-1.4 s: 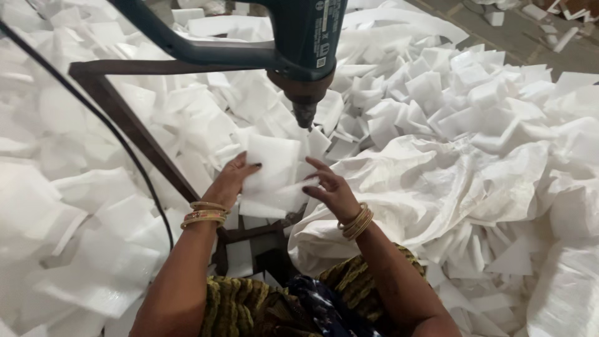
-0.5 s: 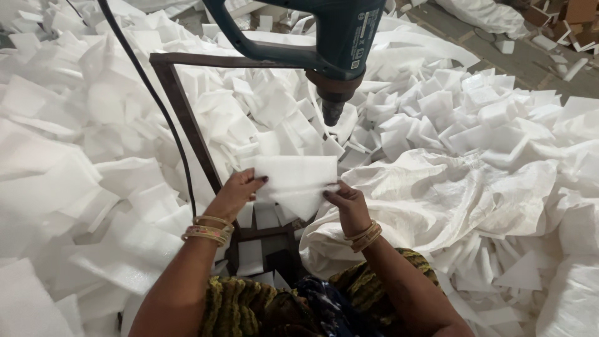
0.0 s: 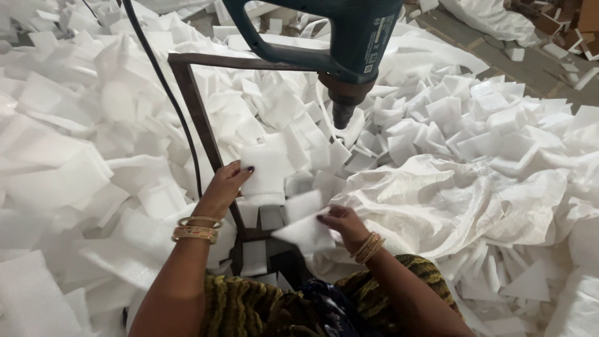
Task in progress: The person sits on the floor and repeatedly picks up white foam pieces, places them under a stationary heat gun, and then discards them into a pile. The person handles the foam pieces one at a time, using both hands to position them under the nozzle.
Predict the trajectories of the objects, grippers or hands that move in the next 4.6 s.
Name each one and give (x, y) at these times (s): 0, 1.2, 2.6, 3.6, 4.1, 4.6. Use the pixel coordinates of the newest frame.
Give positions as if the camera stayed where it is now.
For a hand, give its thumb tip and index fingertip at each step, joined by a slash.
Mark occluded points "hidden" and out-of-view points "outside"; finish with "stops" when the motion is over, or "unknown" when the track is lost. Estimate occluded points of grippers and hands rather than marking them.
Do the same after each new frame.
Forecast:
folded white foam piece: (263, 172) (314, 193) (318, 184) (315, 186) (288, 186) (310, 200)
white foam triangle: (304, 231) (333, 204) (340, 179) (336, 186) (311, 175) (298, 172)
left hand: (251, 170)/(256, 170) (308, 188)/(312, 182) (309, 177)/(302, 167) (314, 185)/(304, 173) (283, 179)/(277, 166) (254, 157)/(257, 155)
right hand: (320, 217)/(319, 215) (342, 204)/(338, 188) (365, 177)/(339, 158) (348, 203)/(341, 165) (348, 188)/(340, 168) (325, 202)/(326, 194)

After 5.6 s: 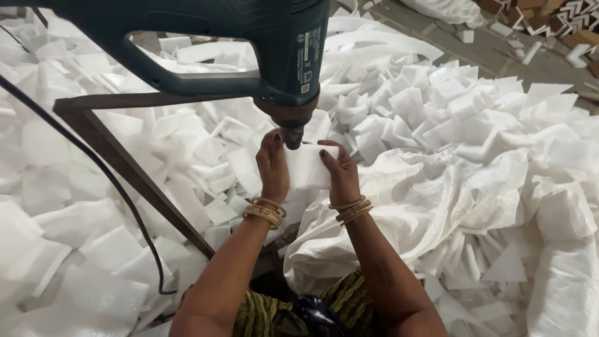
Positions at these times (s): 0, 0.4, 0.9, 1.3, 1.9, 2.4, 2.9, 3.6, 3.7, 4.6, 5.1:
folded white foam piece: (310, 167) (297, 205) (292, 220) (286, 218) (279, 234) (320, 222) hidden hidden hidden hidden hidden
white foam triangle: (291, 168) (293, 186) (285, 199) (282, 201) (292, 199) (323, 198) hidden hidden hidden hidden hidden
folded white foam piece: hidden hidden hidden hidden hidden hidden hidden (263, 281) (263, 269) (271, 218) (268, 219)
white foam triangle: hidden hidden hidden hidden hidden hidden hidden hidden hidden (408, 209) (307, 199)
left hand: (277, 136)/(287, 132) (271, 175)/(284, 174) (265, 189)/(270, 182) (259, 198)/(267, 197) (264, 218)/(270, 192) (254, 230)/(255, 216) (227, 295)/(227, 273) (245, 279)/(255, 270) (246, 270)/(253, 262) (243, 223)/(253, 202) (241, 218)/(255, 197)
right hand: (321, 153)/(319, 145) (307, 191)/(306, 186) (310, 200)/(303, 200) (305, 221)/(299, 209) (308, 209)/(306, 200) (337, 199)/(339, 201) (413, 197)/(415, 175) (428, 265)/(430, 265) (428, 266)/(429, 266) (414, 213)/(423, 201) (321, 198)/(319, 190)

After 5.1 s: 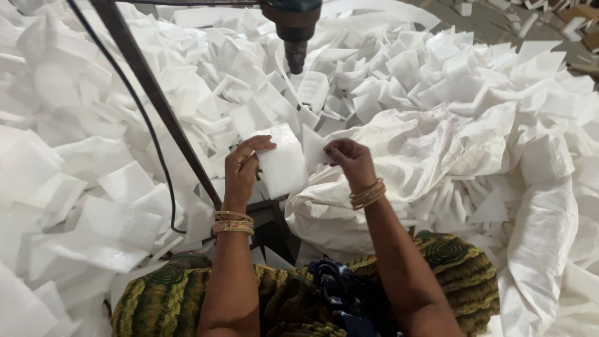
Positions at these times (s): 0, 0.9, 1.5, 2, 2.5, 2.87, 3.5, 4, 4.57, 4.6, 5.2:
folded white foam piece: (280, 161) (276, 161) (275, 163) (284, 164) (273, 161) (263, 162) (279, 165) (318, 194) (316, 172) (314, 169) (275, 168)
white foam triangle: (314, 149) (308, 156) (313, 159) (307, 156) (307, 161) hidden hidden hidden hidden hidden hidden
flat white foam square: hidden hidden hidden hidden hidden hidden hidden hidden (380, 146) (373, 144) (331, 158)
left hand: (255, 160)/(268, 139) (270, 162)/(266, 138) (269, 164)/(266, 137) (282, 161)/(276, 136) (272, 158)/(264, 133) (266, 157)/(256, 133) (282, 160)/(274, 137) (325, 191)/(328, 172) (319, 171)/(323, 147) (317, 168)/(320, 143) (278, 164)/(274, 140)
right hand: (327, 148)/(326, 141) (321, 166)/(317, 143) (332, 163)/(323, 155) (317, 156)/(313, 148) (319, 156)/(311, 149) (361, 154)/(358, 151) (363, 204)/(382, 199) (383, 198)/(393, 205) (396, 149)/(405, 132) (390, 147)/(398, 130) (348, 156)/(347, 144)

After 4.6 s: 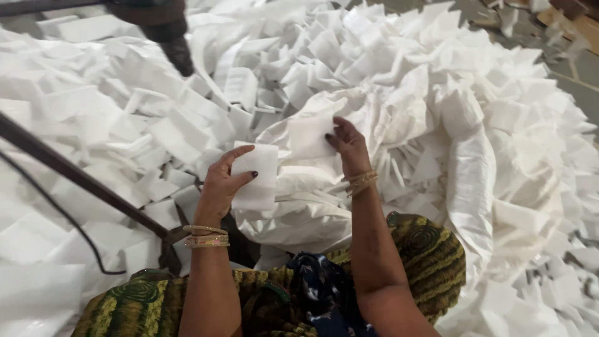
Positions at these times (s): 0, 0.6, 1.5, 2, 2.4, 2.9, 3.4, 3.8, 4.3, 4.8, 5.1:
folded white foam piece: (254, 177) (212, 184) (266, 189) (242, 181) (216, 193) (218, 194) (220, 193) (220, 189) (218, 181) (208, 130) (211, 143)
flat white foam square: (312, 137) (276, 158) hidden hidden hidden hidden hidden hidden hidden hidden hidden
white foam triangle: hidden hidden hidden (312, 142) (260, 167) (245, 182) (241, 180) (241, 177) (236, 164) (228, 119) (229, 129)
left hand: (256, 176)/(254, 149) (214, 180)/(204, 155) (271, 184)/(272, 161) (244, 182)/(237, 154) (216, 193)/(204, 164) (218, 195)/(202, 167) (224, 197)/(203, 165) (226, 193)/(203, 162) (222, 183)/(202, 154) (197, 113)/(189, 89) (211, 143)/(190, 111)
right hand: (329, 137)/(333, 118) (292, 152)/(289, 141) (375, 166)/(381, 162) (329, 141)/(326, 131) (271, 161)/(260, 153) (248, 179)/(240, 162) (249, 179)/(239, 160) (247, 177)/(237, 158) (249, 163)/(233, 149) (260, 83)/(211, 89) (268, 119)/(226, 111)

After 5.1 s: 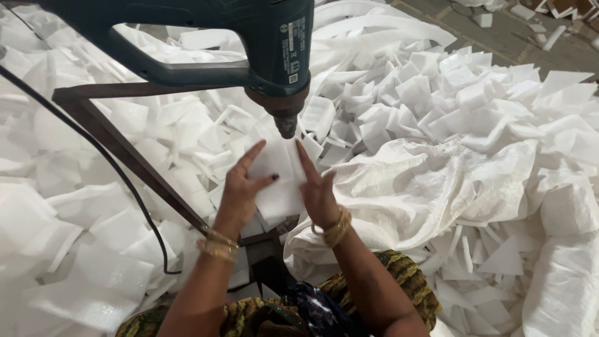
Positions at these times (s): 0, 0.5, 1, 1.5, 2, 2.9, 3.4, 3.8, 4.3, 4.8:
folded white foam piece: (277, 178) (267, 204) (264, 207) (271, 200) (294, 188) (298, 179) (287, 200) (284, 206) (279, 202) (285, 217)
white foam triangle: (297, 168) (289, 197) (284, 193) (271, 175) (274, 185) (296, 155) (283, 180) (280, 186) (277, 170) (292, 182)
left hand: (277, 178)/(265, 142) (278, 215)/(257, 174) (267, 213)/(245, 176) (235, 190)/(219, 168) (259, 168)/(267, 186) (270, 148)/(284, 161) (254, 172)/(266, 176) (253, 173)/(265, 176) (249, 191)/(259, 182) (263, 203)/(266, 184)
right hand: (338, 171)/(297, 147) (309, 220)/(291, 176) (312, 210)/(302, 170) (286, 218)/(288, 196) (302, 186)/(304, 169) (306, 168)/(307, 157) (295, 193)/(293, 183) (294, 196)/(289, 188) (289, 241)/(281, 231) (307, 194)/(308, 179)

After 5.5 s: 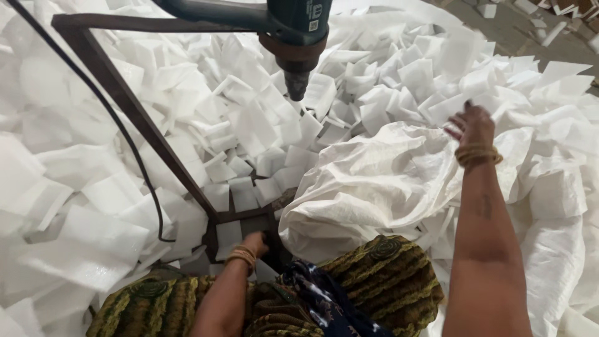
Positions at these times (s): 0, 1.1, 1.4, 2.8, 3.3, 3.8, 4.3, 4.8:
small white foam triangle: hidden (271, 240) (273, 191) (275, 182) (258, 250) stops
white foam triangle: hidden hidden hidden (355, 184) (303, 185) (291, 190) (290, 188) (316, 175)
folded white foam piece: (228, 239) (228, 239) (228, 239) (228, 239) (228, 239) (229, 239) (258, 209) (255, 188)
left hand: (270, 248)/(267, 235) (264, 233)/(261, 229) (264, 186)/(259, 181) (260, 176)/(259, 178) (238, 251)/(230, 248) (240, 268)/(226, 257) (245, 206)/(236, 179) (250, 184)/(247, 176)
right hand: (465, 106)/(466, 105) (405, 232)/(411, 235) (398, 265)/(403, 266) (384, 173)/(377, 170) (330, 179)/(324, 176) (316, 183)/(310, 178) (315, 184)/(309, 178) (347, 175)/(336, 169)

